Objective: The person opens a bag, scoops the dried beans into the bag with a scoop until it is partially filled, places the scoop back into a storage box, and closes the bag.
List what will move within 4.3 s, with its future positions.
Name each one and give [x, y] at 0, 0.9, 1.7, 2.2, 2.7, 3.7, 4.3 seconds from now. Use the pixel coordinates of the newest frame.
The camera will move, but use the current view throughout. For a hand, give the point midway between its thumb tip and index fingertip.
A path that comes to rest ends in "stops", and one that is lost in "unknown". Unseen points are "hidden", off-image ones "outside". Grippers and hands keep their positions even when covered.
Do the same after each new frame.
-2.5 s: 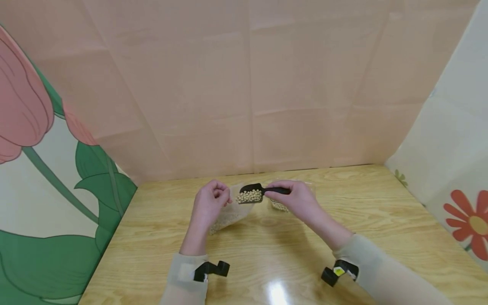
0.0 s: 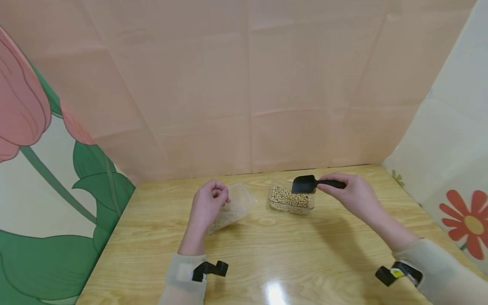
black plastic scoop: [310, 184] [315, 186] [308, 189] [304, 191] [299, 192] [288, 191] hidden
right hand: [327, 183] [328, 185] [320, 188] [319, 188] [313, 191] [304, 191] unknown

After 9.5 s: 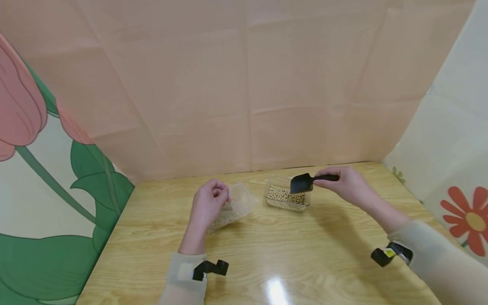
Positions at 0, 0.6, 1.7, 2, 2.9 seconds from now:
black plastic scoop: [307, 181] [303, 189] [293, 194] [289, 194] hidden
right hand: [322, 180] [317, 186] [307, 193] [303, 195] unknown

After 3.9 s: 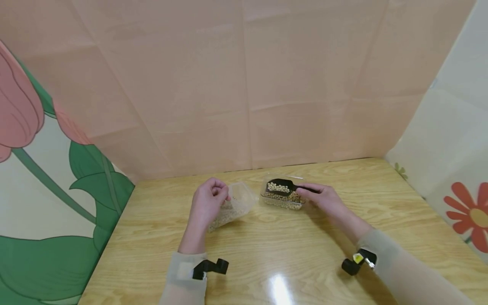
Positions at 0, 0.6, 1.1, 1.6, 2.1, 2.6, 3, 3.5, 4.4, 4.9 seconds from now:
black plastic scoop: [287, 186] [291, 181] [278, 184] [267, 186] [259, 189] [256, 189] [256, 188] [274, 182] [306, 177] [310, 181]
right hand: [306, 188] [311, 182] [301, 184] [289, 186] [277, 188] [271, 189] [272, 188] [291, 183] [321, 177] [324, 179]

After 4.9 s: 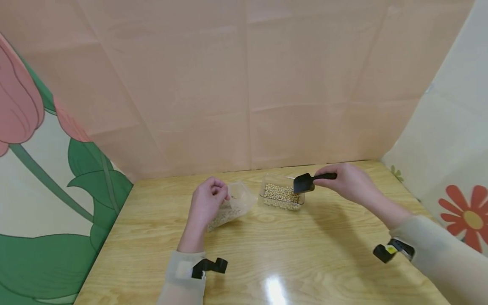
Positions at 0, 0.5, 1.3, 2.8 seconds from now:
black plastic scoop: [309, 181] [304, 184] [296, 188] hidden
right hand: [322, 180] [316, 182] [309, 185] unknown

